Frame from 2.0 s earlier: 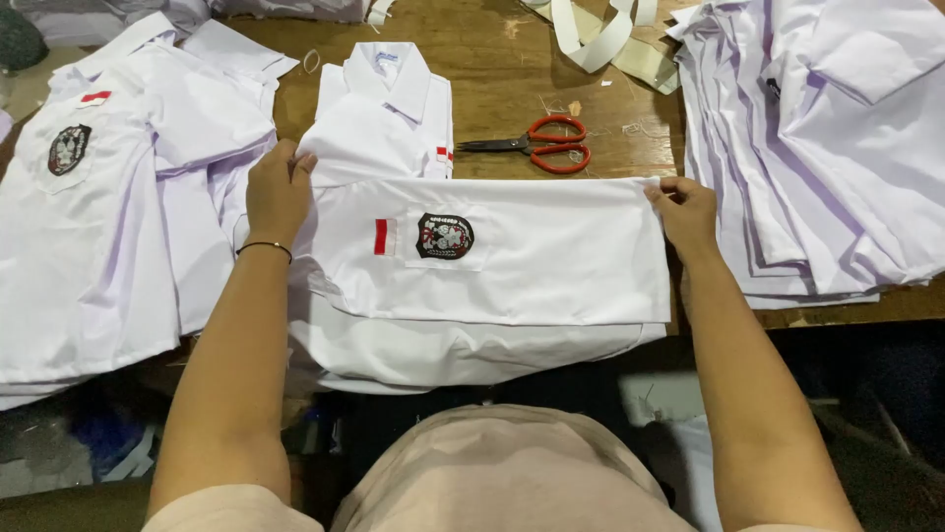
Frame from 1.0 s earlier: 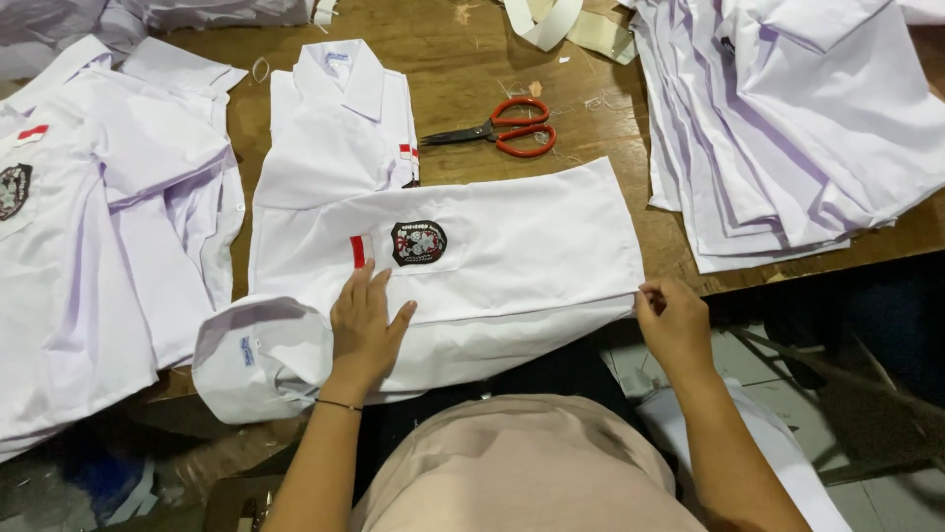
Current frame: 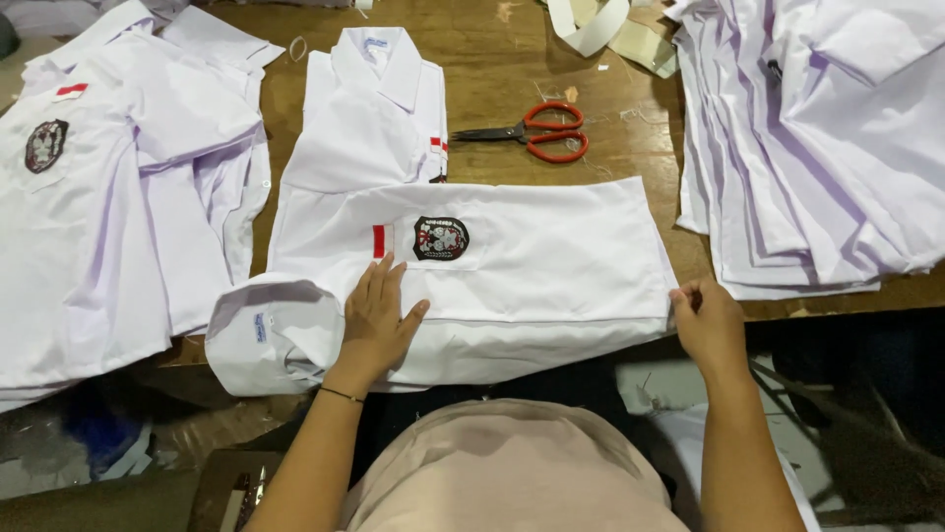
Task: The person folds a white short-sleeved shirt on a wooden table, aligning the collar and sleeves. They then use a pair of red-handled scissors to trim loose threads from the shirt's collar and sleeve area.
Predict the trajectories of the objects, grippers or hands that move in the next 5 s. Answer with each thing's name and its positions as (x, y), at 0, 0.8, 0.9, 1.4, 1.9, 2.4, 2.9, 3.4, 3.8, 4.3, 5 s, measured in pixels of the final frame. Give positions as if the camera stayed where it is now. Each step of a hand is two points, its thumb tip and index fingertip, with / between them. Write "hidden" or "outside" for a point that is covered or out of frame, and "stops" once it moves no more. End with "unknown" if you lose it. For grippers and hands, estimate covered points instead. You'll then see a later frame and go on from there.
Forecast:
white short-sleeved shirt with badge: (446, 288) (440, 292) (435, 296) (434, 296) (436, 283) (457, 278) (460, 235) (455, 233) (449, 235) (445, 243) (444, 242)
left hand: (425, 300)/(403, 269) (419, 267)/(385, 230) (411, 269)/(375, 231) (383, 278)/(364, 249) (265, 206)/(249, 179) (304, 192)/(288, 201) (261, 76)/(244, 84) (306, 117)/(268, 66) (440, 266)/(418, 217) (431, 288)/(397, 236) (431, 295)/(393, 237)
right hand: (676, 294)/(683, 297) (652, 258)/(664, 256) (630, 259)/(641, 251) (589, 286)/(590, 260) (653, 223)/(664, 209) (641, 206)/(645, 213) (689, 126)/(706, 133) (634, 144)/(640, 132) (464, 250)/(453, 241) (458, 248)/(460, 251) (426, 250)/(426, 240)

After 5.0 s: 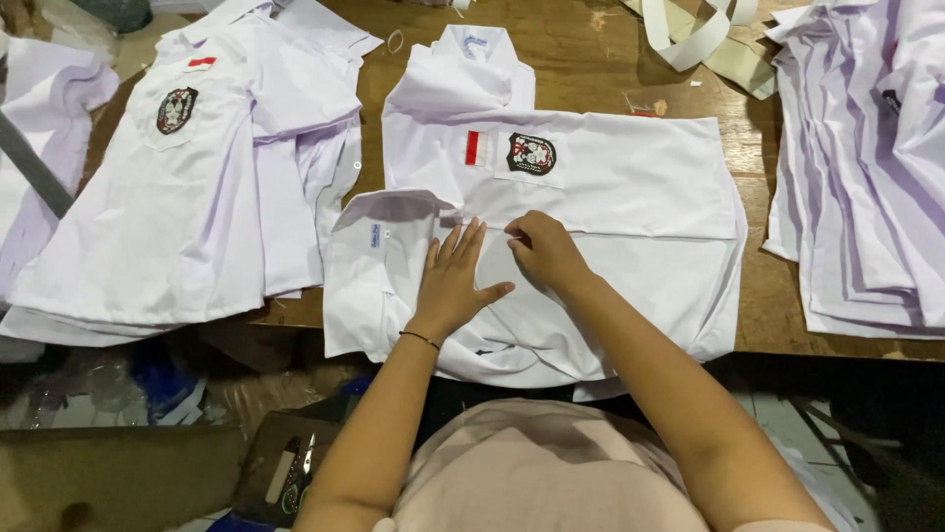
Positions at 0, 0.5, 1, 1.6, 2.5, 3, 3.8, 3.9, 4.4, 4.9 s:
white short-sleeved shirt with badge: (532, 236) (534, 238) (537, 240) (542, 244) (545, 237) (538, 241) (523, 255) (522, 254) (524, 249) (550, 234)
left hand: (517, 286)/(483, 226) (518, 286)/(484, 229) (521, 285)/(489, 231) (526, 284)/(495, 235) (504, 269)/(498, 236) (362, 356)/(321, 364) (383, 338)/(370, 361) (369, 319)/(357, 340) (370, 273)/(366, 294) (417, 243)/(414, 201)
right hand: (511, 243)/(511, 233) (515, 239)/(518, 242) (719, 253)/(721, 251) (665, 292)/(677, 288) (762, 300)/(768, 321) (510, 407)/(510, 400) (503, 388)/(487, 370) (539, 383)/(523, 371) (750, 392)/(731, 379) (801, 238)/(798, 243)

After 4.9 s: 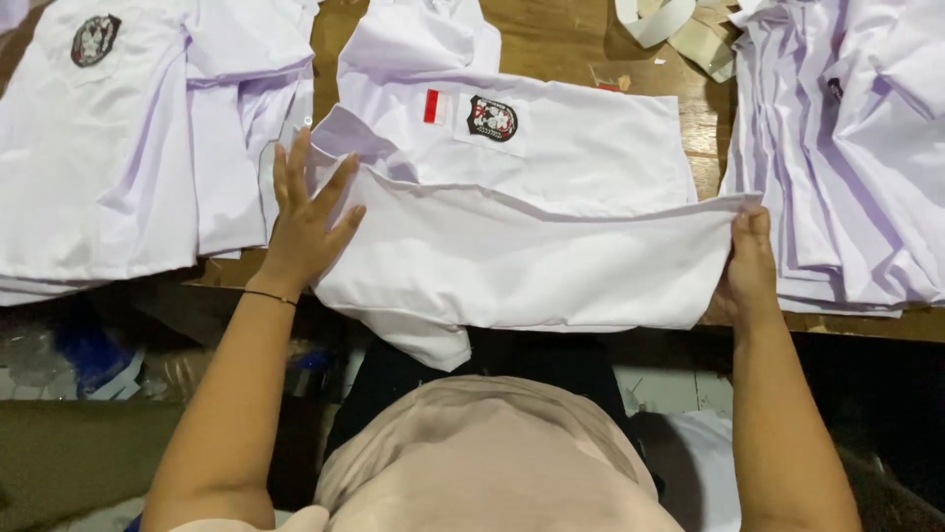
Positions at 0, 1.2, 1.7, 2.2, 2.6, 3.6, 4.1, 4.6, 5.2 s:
left hand: (362, 203)/(357, 155) (292, 186)/(278, 196) (314, 188)/(287, 205) (317, 194)/(291, 199) (311, 175)/(306, 125) (319, 183)/(310, 155) (310, 189)/(308, 186) (438, 222)/(438, 189) (434, 228)/(412, 200)
right hand: (740, 215)/(738, 220) (708, 317)/(718, 326) (699, 227)/(702, 230) (701, 235)/(710, 239) (686, 198)/(699, 215) (673, 199)/(687, 208) (686, 197)/(694, 206) (627, 205)/(642, 184) (634, 207)/(649, 185)

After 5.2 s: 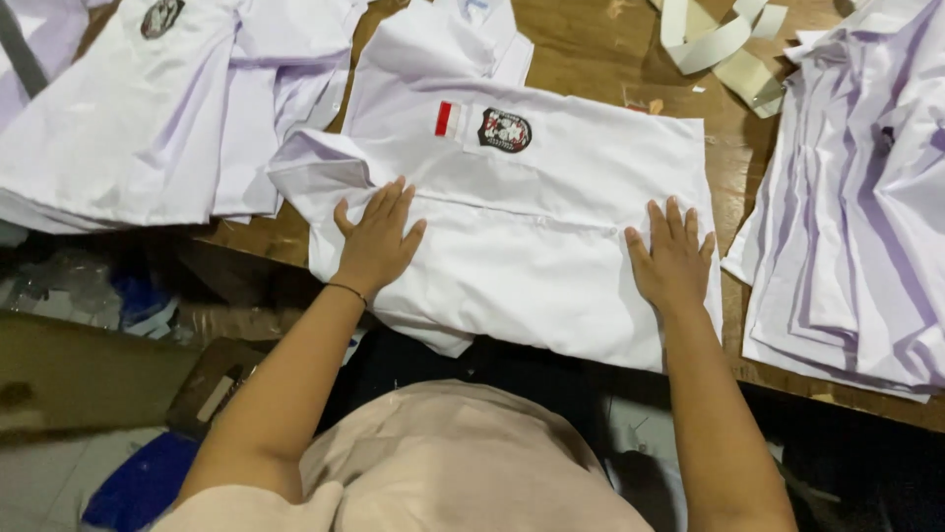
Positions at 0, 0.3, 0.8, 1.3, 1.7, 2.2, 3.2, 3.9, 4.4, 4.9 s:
white short-sleeved shirt with badge: (505, 216) (505, 220) (500, 220) (500, 219) (499, 218) (495, 218) (496, 217) (496, 210) (483, 188) (483, 194)
left hand: (423, 220)/(410, 190) (423, 222)/(411, 194) (414, 224)/(408, 197) (404, 228)/(403, 201) (401, 229)/(400, 201) (396, 227)/(398, 201) (393, 223)/(398, 202) (379, 209)/(386, 192) (353, 188)/(326, 144) (332, 193)/(344, 187)
right hand: (628, 229)/(652, 209) (629, 233)/(652, 210) (624, 231)/(648, 211) (622, 229)/(642, 213) (621, 230)/(640, 214) (621, 231)/(639, 215) (646, 231)/(663, 215) (646, 232)/(661, 215) (456, 186)/(456, 169) (368, 174)/(370, 162)

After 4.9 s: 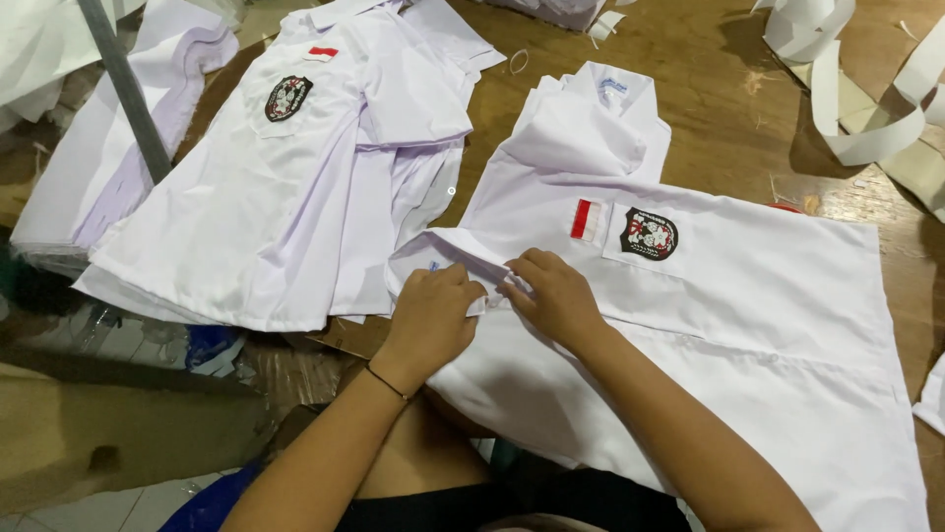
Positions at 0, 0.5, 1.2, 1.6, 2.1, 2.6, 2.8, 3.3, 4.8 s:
left hand: (468, 309)/(480, 301) (489, 286)/(487, 285) (504, 296)/(497, 286) (502, 290)/(484, 281) (503, 294)/(483, 274) (494, 279)/(489, 274) (493, 271)/(474, 291) (495, 278)/(463, 295) (491, 282)/(502, 257)

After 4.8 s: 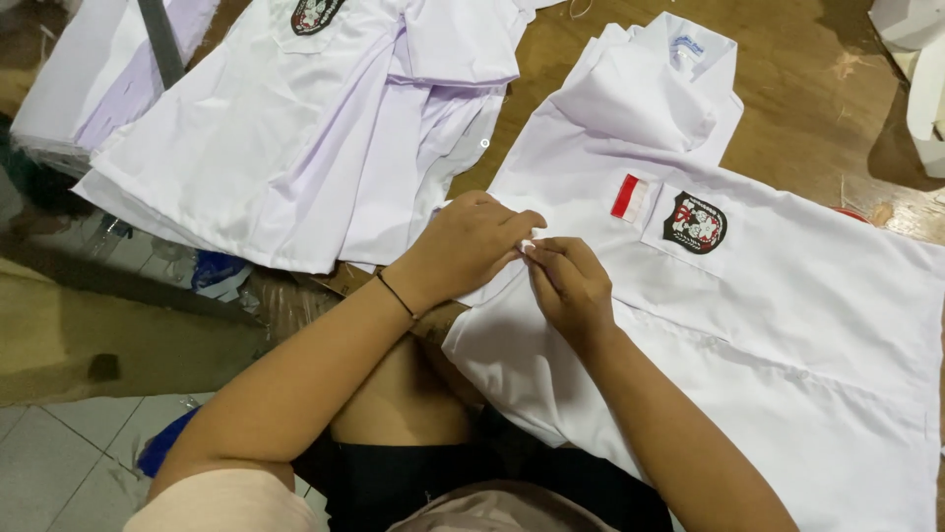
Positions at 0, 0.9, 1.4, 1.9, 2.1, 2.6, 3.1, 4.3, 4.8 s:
left hand: (514, 251)/(533, 225) (522, 238)/(538, 218) (527, 248)/(543, 222) (525, 246)/(542, 217) (522, 243)/(540, 219) (523, 236)/(541, 229) (523, 236)/(525, 248) (462, 265)/(455, 264) (438, 239)/(438, 236)
right hand: (528, 249)/(527, 252) (539, 251)/(537, 250) (546, 249)/(544, 254) (545, 249)/(540, 252) (545, 249)/(537, 253) (539, 249)/(535, 258) (535, 257)/(535, 244) (551, 274)/(555, 248) (565, 292)/(571, 277)

